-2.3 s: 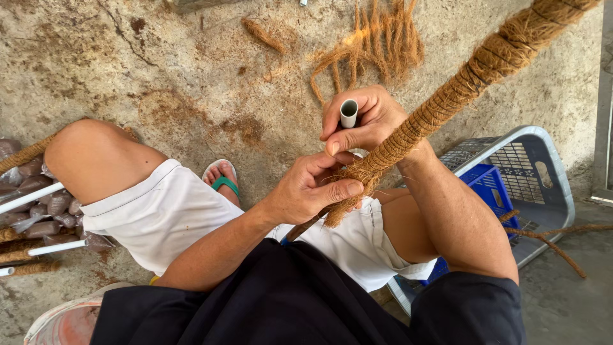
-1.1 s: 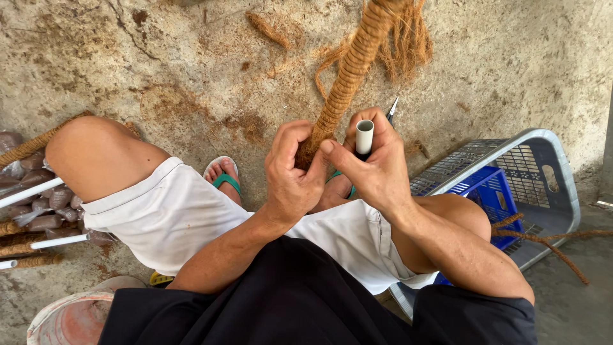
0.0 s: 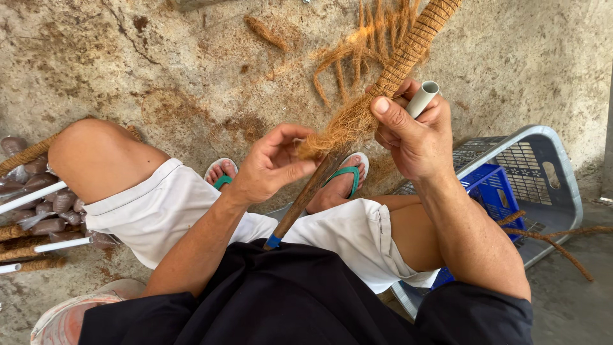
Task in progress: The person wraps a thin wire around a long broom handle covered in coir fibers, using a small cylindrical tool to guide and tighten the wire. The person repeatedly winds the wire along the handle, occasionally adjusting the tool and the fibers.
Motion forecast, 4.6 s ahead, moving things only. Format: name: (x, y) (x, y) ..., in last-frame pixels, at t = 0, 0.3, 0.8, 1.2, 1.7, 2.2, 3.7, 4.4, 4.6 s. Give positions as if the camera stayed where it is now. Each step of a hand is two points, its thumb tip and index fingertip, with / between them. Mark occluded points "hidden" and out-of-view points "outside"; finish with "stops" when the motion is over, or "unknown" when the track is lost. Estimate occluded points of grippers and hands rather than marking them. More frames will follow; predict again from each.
coir-wrapped wooden broom handle: (394, 75) (393, 71) (377, 77) (371, 80) (366, 81) (365, 78) (342, 98) (331, 99) (327, 96)
short grey tube wound with black wire: (420, 101) (419, 96) (405, 99) (399, 99) (394, 101) (389, 105) (367, 136) (365, 126) (369, 113)
left hand: (311, 168)/(314, 134) (291, 158)/(283, 139) (320, 179)/(305, 180) (319, 163)/(321, 160) (343, 151)/(352, 116) (350, 141)/(344, 111) (327, 155)/(332, 140) (326, 151)/(334, 138) (323, 146)/(325, 135)
right hand: (381, 103)/(383, 95) (382, 96)/(396, 104) (369, 99)/(381, 106) (366, 100)/(381, 112) (360, 103)/(374, 117) (353, 105)/(363, 110) (334, 149)/(342, 126) (342, 132)/(332, 119) (348, 119)/(336, 112)

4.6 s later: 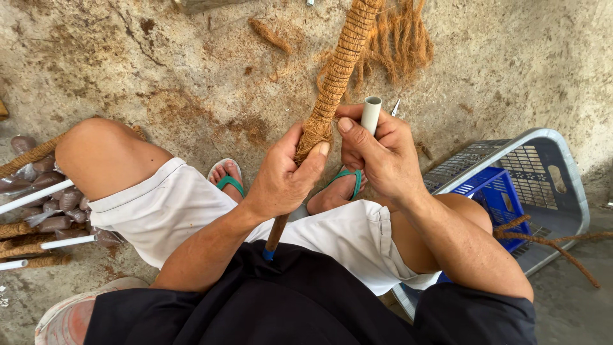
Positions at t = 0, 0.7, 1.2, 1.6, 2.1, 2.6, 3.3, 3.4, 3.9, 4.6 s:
coir-wrapped wooden broom handle: (329, 99) (344, 95) (358, 92) (355, 94) (355, 99) (354, 101) (355, 102) (354, 103) (352, 105) (342, 99)
short grey tube wound with black wire: (370, 117) (368, 132) (380, 124) (374, 127) (366, 129) (369, 129) (366, 133) (365, 135) (364, 137) (366, 122)
left hand: (324, 149)/(326, 138) (335, 145)/(317, 117) (338, 143)/(323, 108) (340, 145)/(325, 114) (339, 152)/(322, 128) (339, 163)/(335, 133) (320, 161)/(320, 149) (319, 164)/(319, 147) (322, 170)/(314, 153) (321, 152)/(325, 129)
right hand: (349, 122)/(337, 115) (342, 132)/(339, 133) (345, 126)/(350, 130) (341, 127)/(348, 128) (332, 139)/(345, 130) (340, 138)/(351, 130) (336, 144)/(346, 134) (334, 145)/(347, 136) (333, 149)/(345, 137) (356, 127)/(357, 128)

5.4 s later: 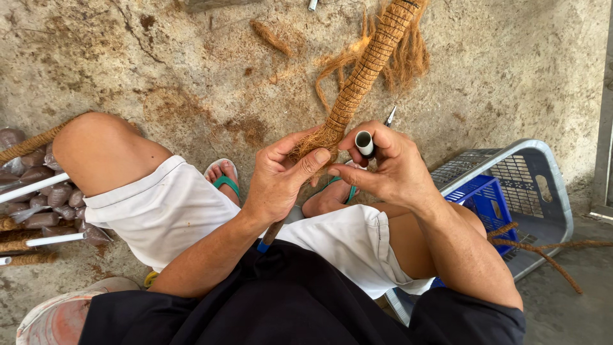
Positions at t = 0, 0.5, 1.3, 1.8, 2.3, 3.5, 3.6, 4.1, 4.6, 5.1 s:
coir-wrapped wooden broom handle: (347, 103) (350, 103) (351, 105) (349, 103) (351, 102) (362, 111) (362, 110) (370, 113) stops
short grey tube wound with black wire: (365, 145) (359, 154) (350, 159) (348, 153) (365, 144) (367, 145) stops
left hand: (321, 155)/(325, 130) (324, 169)/(328, 132) (321, 152)/(327, 133) (320, 155)/(325, 133) (319, 155)/(325, 142) (326, 172)/(323, 149) (325, 171)/(322, 149) (323, 173)/(326, 158) (319, 158)/(318, 150) (317, 163)/(313, 158)
right hand: (335, 173)/(345, 152) (332, 160)/(344, 149) (329, 159)/(342, 146) (328, 153)/(343, 144) (333, 148)/(351, 145) (333, 166)/(334, 137) (332, 162)/(335, 139) (330, 160)/(341, 139) (333, 158)/(345, 138) (336, 157)/(340, 132)

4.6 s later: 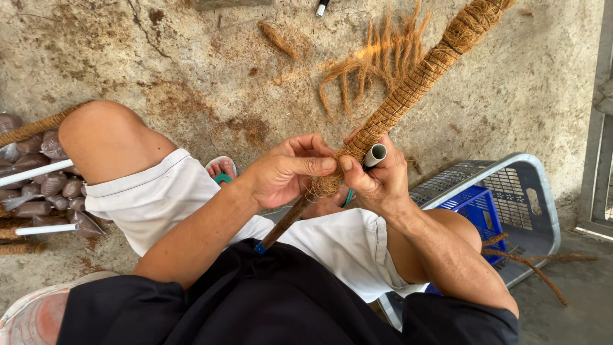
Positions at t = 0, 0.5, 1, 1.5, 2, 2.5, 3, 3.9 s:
coir-wrapped wooden broom handle: (385, 117) (381, 115) (369, 111) (407, 117) (429, 119) (427, 123) (403, 131) (409, 111)
short grey tube wound with black wire: (374, 156) (373, 153) (382, 130) (412, 135) (440, 135) (439, 140) (411, 156) (430, 119)
left hand: (327, 159)/(326, 151) (325, 163)/(321, 159) (330, 152)/(324, 152) (363, 174)/(353, 161) (348, 130)/(361, 129) (367, 150)/(388, 131) (345, 162)/(374, 202) (360, 149)/(377, 157)
right hand: (341, 160)/(353, 141) (344, 159)/(348, 135) (375, 149)/(366, 120) (367, 154)/(366, 143) (393, 155)/(397, 137) (388, 159)/(387, 149) (366, 180)/(368, 161) (437, 130)/(395, 126)

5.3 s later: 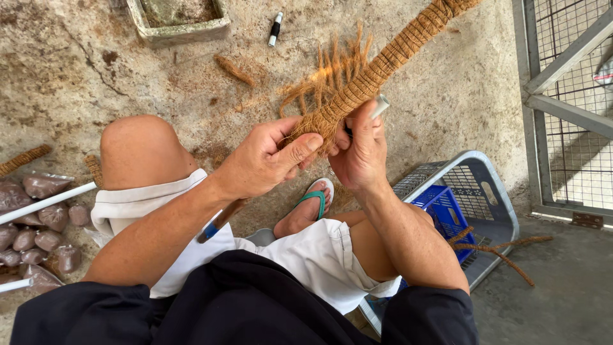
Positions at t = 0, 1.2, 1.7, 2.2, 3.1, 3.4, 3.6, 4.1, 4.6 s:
coir-wrapped wooden broom handle: (345, 101) (332, 95) (342, 97) (340, 95) (388, 92) (392, 91) (393, 89) (396, 84) (383, 95)
short grey tube wound with black wire: (375, 108) (361, 126) (356, 122) (351, 117) (404, 115) (409, 112) (410, 112) (409, 111) (393, 121)
left hand: (316, 141)/(324, 146) (316, 134)/(307, 119) (318, 142)/(300, 120) (318, 140)/(296, 120) (350, 335)/(388, 330) unknown
right hand: (374, 108)/(355, 128) (338, 126)/(340, 124) (320, 127)/(323, 122) (318, 125)/(321, 126) (366, 120)/(374, 115) (372, 117)/(383, 109) (372, 116)/(382, 109) (372, 114)/(382, 107) (354, 131)/(359, 117)

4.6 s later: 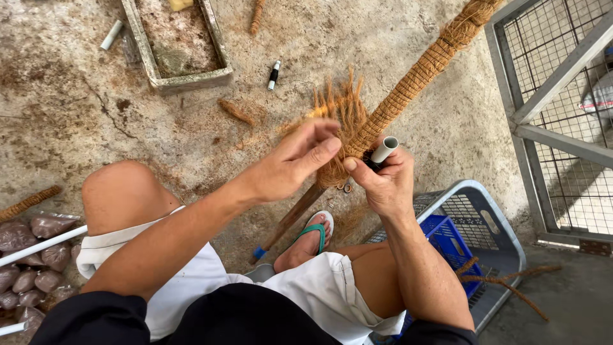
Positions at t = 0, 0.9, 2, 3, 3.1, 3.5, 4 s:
coir-wrapped wooden broom handle: (372, 129) (358, 139) (347, 123) (346, 129) (344, 128) (340, 124) (345, 131)
short grey tube wound with black wire: (382, 151) (367, 153) (367, 142) (368, 146) (372, 138) (358, 143) (354, 148)
left hand: (334, 144)/(342, 132) (319, 164)/(334, 179) (322, 156)/(323, 143) (322, 156)/(325, 147) (321, 156)/(323, 144) (320, 152)/(310, 130) (326, 162)/(317, 136)
right hand: (349, 161)/(352, 148) (344, 173)/(339, 146) (348, 150)/(349, 128) (359, 142)/(357, 135) (364, 139)/(358, 143) (339, 147)/(342, 142) (327, 148)/(328, 142)

